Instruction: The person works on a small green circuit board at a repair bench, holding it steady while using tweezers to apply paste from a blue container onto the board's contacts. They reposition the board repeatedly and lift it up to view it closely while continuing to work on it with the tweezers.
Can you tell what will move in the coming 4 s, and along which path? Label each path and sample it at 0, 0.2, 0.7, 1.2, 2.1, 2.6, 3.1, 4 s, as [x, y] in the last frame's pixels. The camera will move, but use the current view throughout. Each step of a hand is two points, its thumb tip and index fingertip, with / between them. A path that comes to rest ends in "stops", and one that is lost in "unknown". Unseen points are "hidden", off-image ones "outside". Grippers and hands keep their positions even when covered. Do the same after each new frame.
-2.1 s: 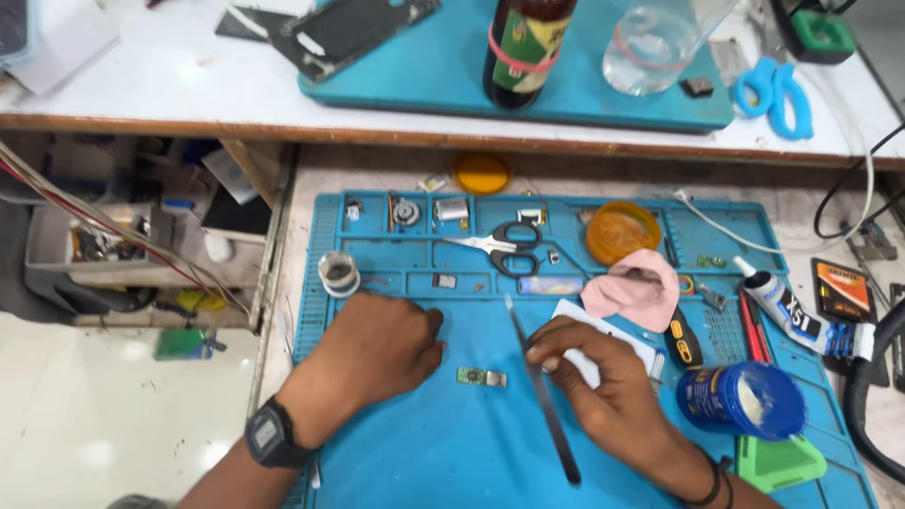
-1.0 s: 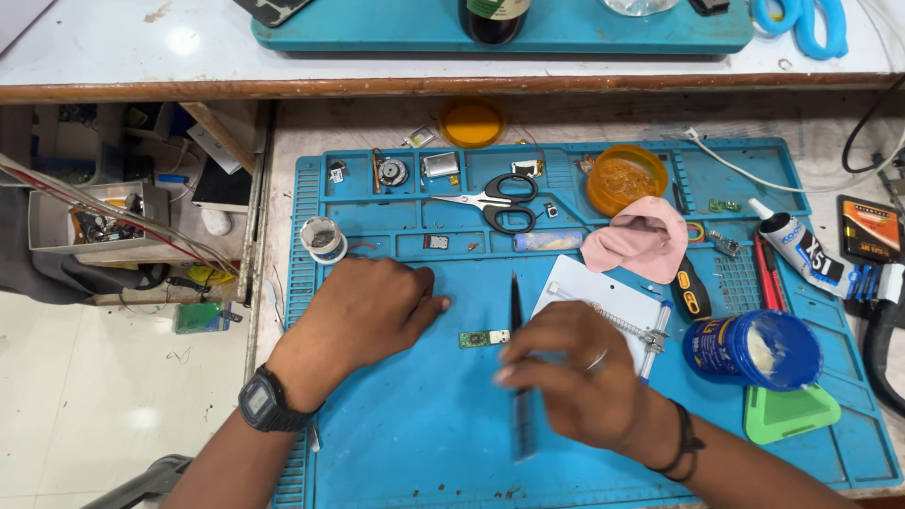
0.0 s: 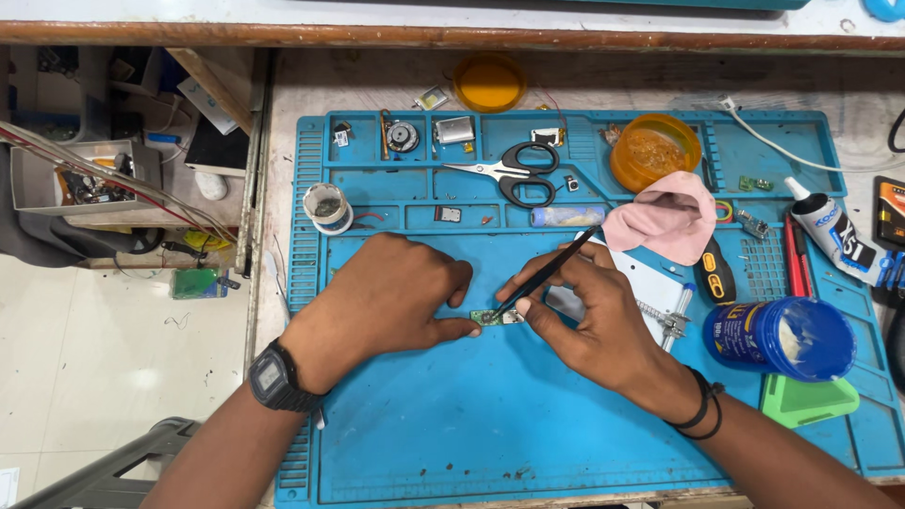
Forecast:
small green USB circuit board: [495, 317] [495, 317] [494, 318] [494, 316] [492, 316] [492, 316] [484, 313] [477, 312]
black tweezers: [547, 270] [546, 273] [545, 276] [547, 277] [559, 313] [567, 308] [570, 305] [563, 323]
right hand: [524, 310]/[513, 294] [526, 310]/[514, 296] [523, 314]/[520, 310] [525, 313]/[520, 307] [525, 325]/[533, 313] [536, 327]/[544, 315] [532, 329]/[544, 314] [527, 324]/[533, 312]

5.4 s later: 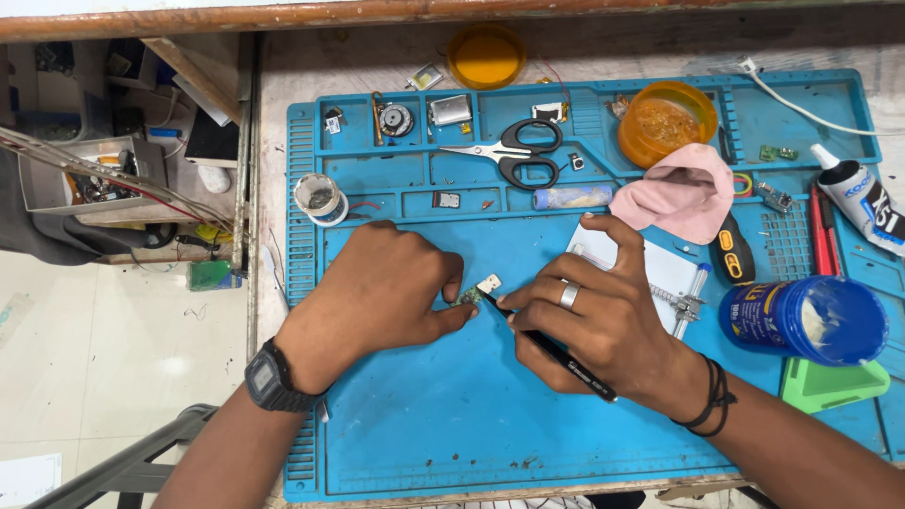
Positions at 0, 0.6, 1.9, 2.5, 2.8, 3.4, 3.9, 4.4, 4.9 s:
left hand: [464, 317]/[436, 300] [468, 313]/[441, 299] [477, 333]/[497, 272] [473, 337]/[481, 273] stops

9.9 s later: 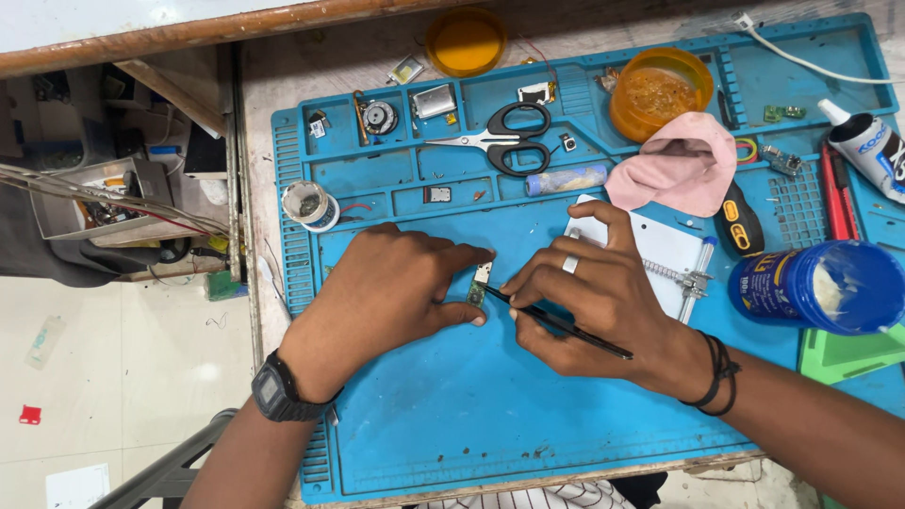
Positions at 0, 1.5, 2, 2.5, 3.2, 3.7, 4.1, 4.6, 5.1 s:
left hand: [477, 328]/[489, 262] [479, 314]/[457, 243] [472, 297]/[453, 270] [464, 281]/[464, 266] [455, 280]/[468, 266] [460, 280]/[468, 268] stops
right hand: [525, 317]/[530, 312] [521, 314]/[523, 296] [509, 317]/[515, 299] stops

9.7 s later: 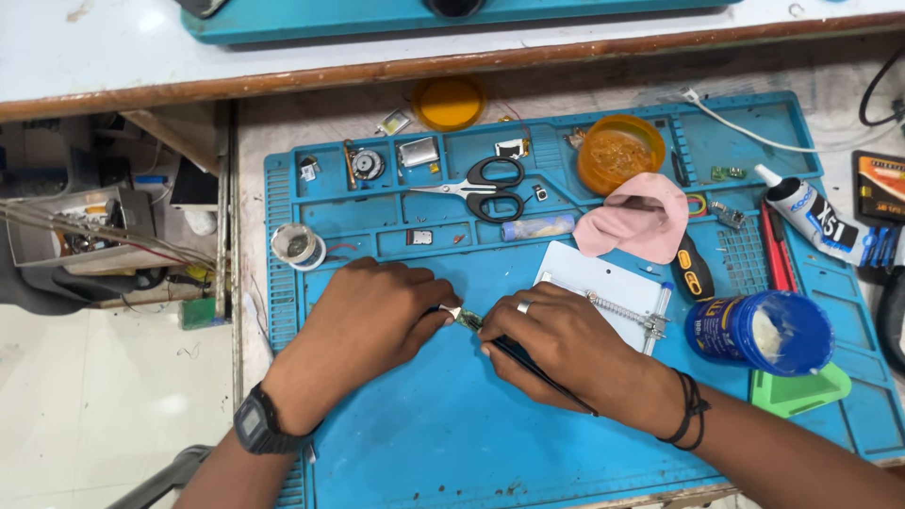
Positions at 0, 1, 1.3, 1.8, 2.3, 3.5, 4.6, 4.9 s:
small green USB circuit board: [465, 318] [461, 318] [459, 320] [457, 315] [455, 318] [441, 309] [434, 307] [427, 307]
black tweezers: [533, 368] [526, 369] [519, 373] [513, 368] [511, 375] [490, 371] [481, 375] [475, 381]
left hand: [446, 323]/[447, 308] [441, 322]/[441, 309] [437, 325]/[441, 310] [440, 319]/[444, 304] [438, 324]/[438, 310] [432, 315]/[437, 296] [425, 315]/[432, 298] [418, 317]/[426, 300]
right hand: [491, 357]/[492, 341] [485, 359]/[487, 341] [480, 358]/[481, 340] [476, 354]/[479, 340] [475, 359]/[477, 344] [464, 358]/[465, 336] [461, 358]/[459, 338] [454, 361]/[451, 336]

